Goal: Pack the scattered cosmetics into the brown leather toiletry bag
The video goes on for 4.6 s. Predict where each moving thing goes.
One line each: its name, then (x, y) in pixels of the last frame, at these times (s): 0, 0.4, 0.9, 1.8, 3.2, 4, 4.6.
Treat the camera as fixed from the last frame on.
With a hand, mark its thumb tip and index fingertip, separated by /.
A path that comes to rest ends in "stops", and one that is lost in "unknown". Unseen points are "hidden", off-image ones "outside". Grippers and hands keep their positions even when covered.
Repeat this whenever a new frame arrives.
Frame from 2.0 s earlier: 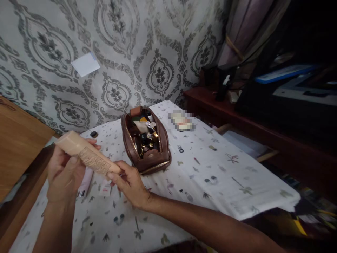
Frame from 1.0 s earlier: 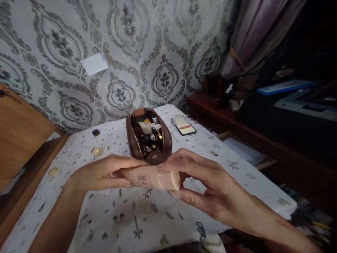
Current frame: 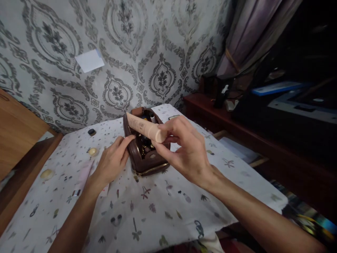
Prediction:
peach cosmetic tube: (145, 127) (141, 130) (138, 128) (134, 129) (135, 137) hidden hidden
left hand: (127, 149)/(135, 138) (126, 149)/(134, 137) (126, 149)/(134, 136) (125, 149)/(134, 137) (126, 147)/(128, 132) (126, 147)/(127, 139) (102, 160)/(103, 160)
right hand: (157, 139)/(160, 139) (147, 137)/(149, 137) (143, 133)/(146, 134) (136, 132)/(133, 129) (153, 128)/(149, 133) (146, 154)/(140, 154) (121, 182)/(118, 186)

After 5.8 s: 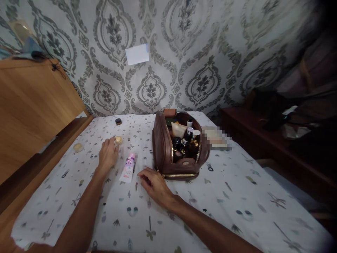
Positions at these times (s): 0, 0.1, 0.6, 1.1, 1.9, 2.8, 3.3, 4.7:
left hand: (117, 146)/(116, 140) (117, 146)/(117, 138) (120, 146)/(121, 138) (120, 146)/(120, 137) (122, 148)/(123, 140) (137, 157)/(133, 152) (133, 159)/(131, 156) (121, 123)/(122, 118)

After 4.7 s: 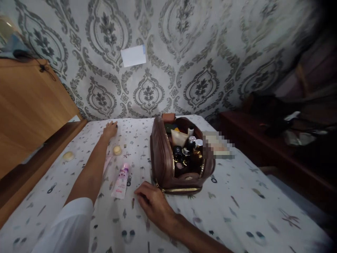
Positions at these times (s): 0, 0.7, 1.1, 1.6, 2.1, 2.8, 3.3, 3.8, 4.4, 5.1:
small jar with black lid: hidden (109, 133) (123, 167) (133, 190) (134, 189) (137, 187) (135, 188) (132, 193) (152, 214) (168, 135)
left hand: (116, 128)/(117, 122) (112, 134)/(111, 132) (123, 167)/(125, 155) (137, 193)/(142, 173) (139, 192)/(139, 172) (136, 191)/(139, 174) (136, 190)/(136, 175) (128, 179)/(134, 172) (136, 177)/(144, 169) (170, 196)/(177, 184)
right hand: (140, 196)/(134, 199) (140, 196)/(134, 198) (136, 194)/(132, 187) (139, 192)/(135, 176) (136, 194)/(137, 172) (137, 189)/(138, 182) (141, 186)/(137, 172) (134, 197)/(134, 177) (145, 212)/(147, 185) unknown

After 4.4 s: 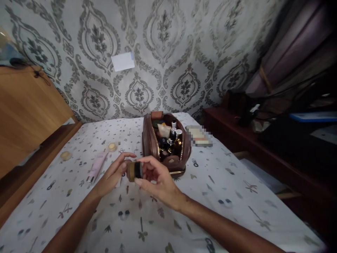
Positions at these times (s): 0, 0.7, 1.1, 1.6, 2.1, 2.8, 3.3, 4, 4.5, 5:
small jar with black lid: (135, 171) (151, 128) (155, 116) (157, 125) hidden hidden hidden hidden hidden hidden
left hand: (128, 161)/(135, 156) (155, 174)/(161, 164) (154, 174)/(160, 166) (153, 174)/(160, 166) (153, 175)/(160, 167) (153, 176)/(160, 172) (153, 176)/(159, 174) (154, 178)/(159, 178) stops

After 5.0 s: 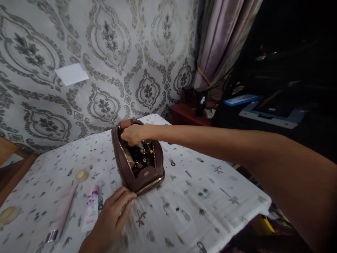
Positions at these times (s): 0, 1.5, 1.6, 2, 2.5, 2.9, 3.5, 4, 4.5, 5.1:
left hand: (132, 201)/(138, 200) (132, 202)/(138, 202) (132, 202)/(138, 202) (132, 203)/(138, 203) (130, 201)/(137, 202) (106, 187)/(111, 187) (59, 177)/(62, 172) (78, 182)/(80, 177) (83, 180)/(83, 174) (87, 179)/(87, 175)

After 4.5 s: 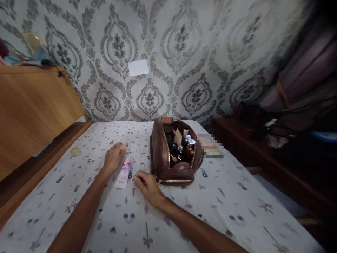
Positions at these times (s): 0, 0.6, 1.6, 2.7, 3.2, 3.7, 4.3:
small round yellow jar: (122, 148) (124, 149) (135, 165) (168, 156) (179, 154) stops
left hand: (123, 151)/(124, 146) (127, 151)/(127, 148) (137, 170)/(138, 159) (137, 174)/(147, 158) (141, 175)/(149, 168) (146, 180)/(152, 175) (146, 182)/(152, 176)
right hand: (136, 177)/(136, 184) (137, 178)/(138, 185) (137, 174)/(136, 170) (165, 162)/(165, 149) (181, 156)/(182, 155) (181, 154)/(180, 153) (181, 151)/(177, 149)

